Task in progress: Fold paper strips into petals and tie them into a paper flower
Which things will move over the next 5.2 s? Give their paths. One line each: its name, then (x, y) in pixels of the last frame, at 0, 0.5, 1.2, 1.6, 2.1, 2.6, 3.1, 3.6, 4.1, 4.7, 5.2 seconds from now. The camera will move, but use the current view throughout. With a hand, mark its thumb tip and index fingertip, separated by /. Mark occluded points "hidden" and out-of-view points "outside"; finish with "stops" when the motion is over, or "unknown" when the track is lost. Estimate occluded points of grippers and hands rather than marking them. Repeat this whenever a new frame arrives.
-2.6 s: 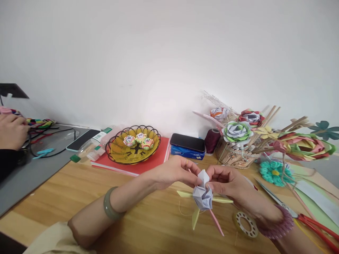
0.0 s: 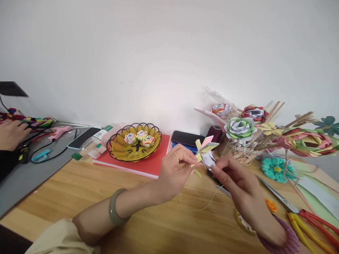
folded paper flower with white center and yellow and pink petals: (205, 156) (206, 157) (206, 161) (204, 163) (205, 168) (206, 162) (205, 160) (201, 179) (198, 189) (195, 180) (196, 174)
left hand: (200, 165)/(195, 166) (202, 165)/(194, 165) (205, 177)/(204, 185) (205, 188)/(201, 193) (205, 196)/(197, 202) (197, 164)/(202, 168) (198, 163)/(198, 164) (203, 165)/(199, 164) (203, 166)/(202, 172) (198, 161)/(195, 166) (197, 155)/(194, 161)
right hand: (213, 167)/(218, 176) (217, 166)/(219, 174) (215, 173)/(211, 168) (216, 179)/(205, 172) (212, 171)/(207, 173) (218, 167)/(215, 162) (209, 171)/(207, 163) (212, 178)/(204, 175) (206, 181)/(199, 178) (206, 181)/(205, 185) (207, 182)/(208, 186)

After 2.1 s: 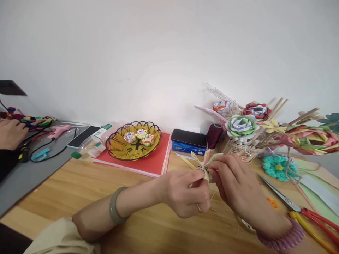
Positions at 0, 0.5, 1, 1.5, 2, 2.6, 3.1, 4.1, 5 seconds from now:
folded paper flower with white center and yellow and pink petals: (206, 167) (207, 160) (205, 159) (202, 178) (198, 188) (195, 178) (196, 173) (202, 196) (208, 174)
left hand: (206, 195)/(197, 201) (197, 162)/(203, 166) (198, 161)/(198, 162) (203, 163)/(199, 162) (204, 165)/(202, 171) (198, 160)/(195, 164) (197, 153)/(194, 159) (208, 173)/(214, 169) (200, 153)/(207, 164)
right hand: (213, 170)/(208, 171) (218, 165)/(216, 161) (210, 170)/(208, 161) (212, 177)/(204, 174) (206, 180)/(199, 177) (207, 180)/(206, 184) (208, 180)/(208, 185) (200, 176)/(195, 178) (211, 159)/(217, 165)

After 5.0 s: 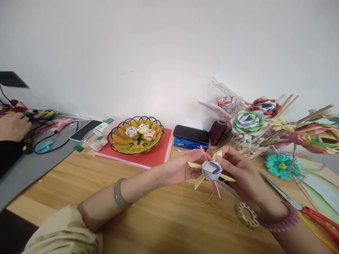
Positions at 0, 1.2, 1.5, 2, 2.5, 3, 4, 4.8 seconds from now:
folded paper flower with white center and yellow and pink petals: (211, 171) (213, 174) (214, 182) (207, 182) (215, 172) stops
left hand: (203, 149)/(210, 160) (207, 168)/(208, 164) (211, 173)/(209, 171) (213, 176)/(216, 166) (211, 167)/(218, 164) (208, 169)/(219, 173) (210, 178)/(213, 182) (211, 181)/(220, 181)
right hand: (215, 156)/(220, 161) (221, 164)/(221, 161) (221, 165)/(221, 164) (217, 171)/(216, 170) (223, 172)/(219, 166) (224, 177)/(220, 172) (237, 196)/(221, 184) (238, 201)/(218, 187)

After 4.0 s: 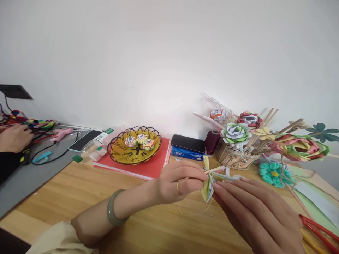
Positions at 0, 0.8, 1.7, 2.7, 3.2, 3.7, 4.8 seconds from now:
folded paper flower with white center and yellow and pink petals: (209, 181) (209, 179) (205, 190) (203, 189) (202, 189) (202, 185) (199, 184)
left hand: (203, 185)/(205, 189) (204, 188)/(211, 187) (207, 184)/(203, 170) (202, 176)/(202, 177) (208, 181)/(200, 177) (208, 179)/(200, 173) (198, 177)/(196, 173)
right hand: (227, 202)/(213, 191) (229, 206)/(211, 193) (210, 183)/(216, 190) (205, 179)/(203, 183) (204, 184)/(205, 183) (203, 179)/(206, 178) (200, 178)/(204, 180)

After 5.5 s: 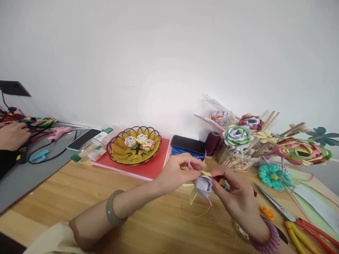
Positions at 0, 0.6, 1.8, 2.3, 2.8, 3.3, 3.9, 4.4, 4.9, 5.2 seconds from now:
folded paper flower with white center and yellow and pink petals: (203, 184) (207, 174) (203, 165) (205, 170) (205, 172) (205, 172) (204, 168) (207, 177) stops
left hand: (200, 174)/(203, 166) (205, 176)/(202, 177) (197, 168)/(201, 172) (197, 170)/(198, 173) (196, 172)/(195, 172) (199, 173)/(197, 172) (203, 164)/(196, 159) (206, 177)/(212, 168) (206, 178)/(210, 172) (206, 180)/(210, 176)
right hand: (210, 177)/(209, 180) (221, 168)/(221, 169) (212, 171)/(213, 180) (215, 170)/(214, 177) (217, 171)/(216, 179) (217, 173)/(217, 179) (205, 186)/(203, 188) (213, 179)/(207, 169) (214, 185)/(208, 175) (213, 186)/(209, 177)

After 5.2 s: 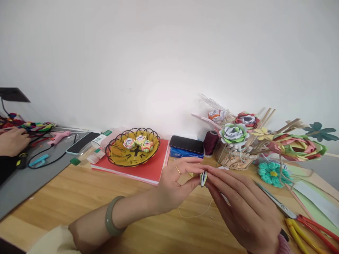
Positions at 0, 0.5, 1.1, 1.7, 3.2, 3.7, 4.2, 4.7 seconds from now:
folded paper flower with white center and yellow and pink petals: (203, 179) (206, 179) (208, 179) (208, 180) (202, 191) (203, 192) stops
left hand: (202, 179)/(206, 174) (202, 179)/(206, 176) (205, 178)/(206, 176) (203, 178)/(206, 177) (203, 183)/(198, 178) (207, 182)/(199, 178) (203, 184)/(200, 179) (202, 184)/(198, 177)
right hand: (210, 185)/(205, 176) (211, 183)/(208, 183) (214, 179)/(210, 182) (213, 180)/(210, 185) (203, 179)/(209, 182) (203, 182)/(203, 180) (202, 184)/(201, 182) (200, 187)/(201, 179)

